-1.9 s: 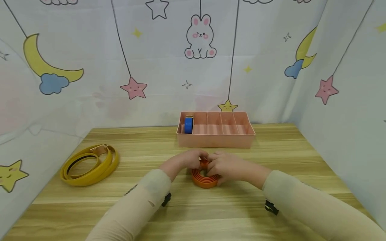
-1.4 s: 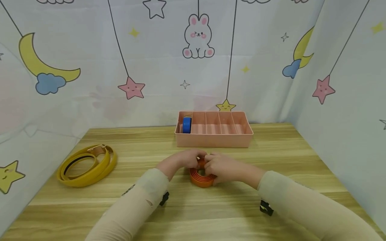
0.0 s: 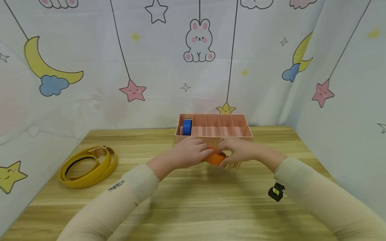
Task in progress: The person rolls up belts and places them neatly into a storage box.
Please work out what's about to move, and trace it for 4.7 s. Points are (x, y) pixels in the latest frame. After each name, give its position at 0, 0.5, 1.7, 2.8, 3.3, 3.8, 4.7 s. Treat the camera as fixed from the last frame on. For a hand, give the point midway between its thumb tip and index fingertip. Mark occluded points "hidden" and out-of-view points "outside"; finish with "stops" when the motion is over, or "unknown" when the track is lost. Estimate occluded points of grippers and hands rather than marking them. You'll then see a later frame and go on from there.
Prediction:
orange belt: (215, 157) (210, 146) (198, 121) (199, 124) (200, 124) (200, 125) (200, 127)
left hand: (206, 154) (202, 146) (193, 123) (199, 129) (200, 131) (197, 131) (173, 146)
right hand: (214, 162) (220, 132) (232, 140) stops

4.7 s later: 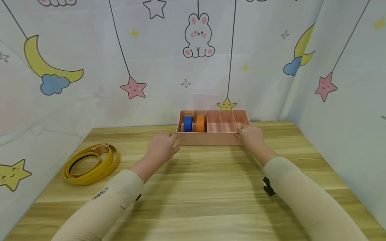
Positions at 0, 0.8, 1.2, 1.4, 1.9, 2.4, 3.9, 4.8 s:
yellow belt: (92, 164) (92, 164) (92, 164) (91, 163) (93, 163) (108, 161) (173, 165) (195, 159)
left hand: (174, 143) (130, 157) (111, 160) (108, 160) (109, 160) (123, 161) (186, 173) (209, 165)
right hand: (233, 135) (233, 136) (232, 136) (233, 136) (233, 134) (222, 137) (197, 165) (214, 161)

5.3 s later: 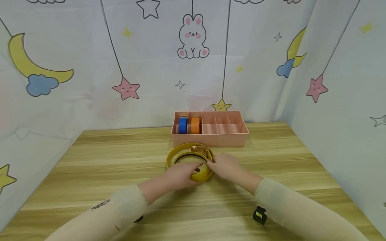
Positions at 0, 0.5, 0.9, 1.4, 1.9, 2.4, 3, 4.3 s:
yellow belt: (190, 162) (199, 165) (208, 165) (226, 167) (240, 171) (244, 167) (238, 173) (238, 181)
left hand: (198, 172) (187, 170) (182, 167) (195, 172) (207, 177) (216, 180) (215, 183) (181, 184)
right hand: (209, 164) (216, 160) (228, 159) (236, 157) (240, 153) (248, 143) (240, 153) (258, 165)

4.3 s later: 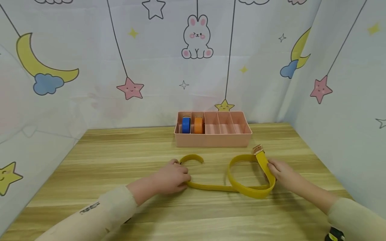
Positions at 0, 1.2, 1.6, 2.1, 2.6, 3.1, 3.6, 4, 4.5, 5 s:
yellow belt: (241, 181) (244, 173) (243, 173) (245, 175) (248, 176) (248, 167) (244, 161) stops
left hand: (184, 184) (184, 176) (186, 176) (191, 168) (191, 162) (190, 162) (188, 162) (186, 164) stops
right hand: (261, 166) (256, 157) (256, 163) (255, 167) (226, 175) (224, 176) (221, 166) stops

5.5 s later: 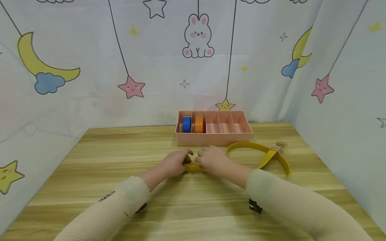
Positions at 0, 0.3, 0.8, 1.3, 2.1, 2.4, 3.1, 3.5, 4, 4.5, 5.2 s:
yellow belt: (249, 157) (248, 157) (249, 157) (247, 157) (247, 154) (247, 155) (245, 156) (245, 155) (242, 155) (240, 156) (239, 154)
left hand: (188, 163) (188, 164) (187, 160) (187, 155) (191, 156) (189, 155) (191, 154) (192, 155) (190, 153) (193, 155) (194, 153)

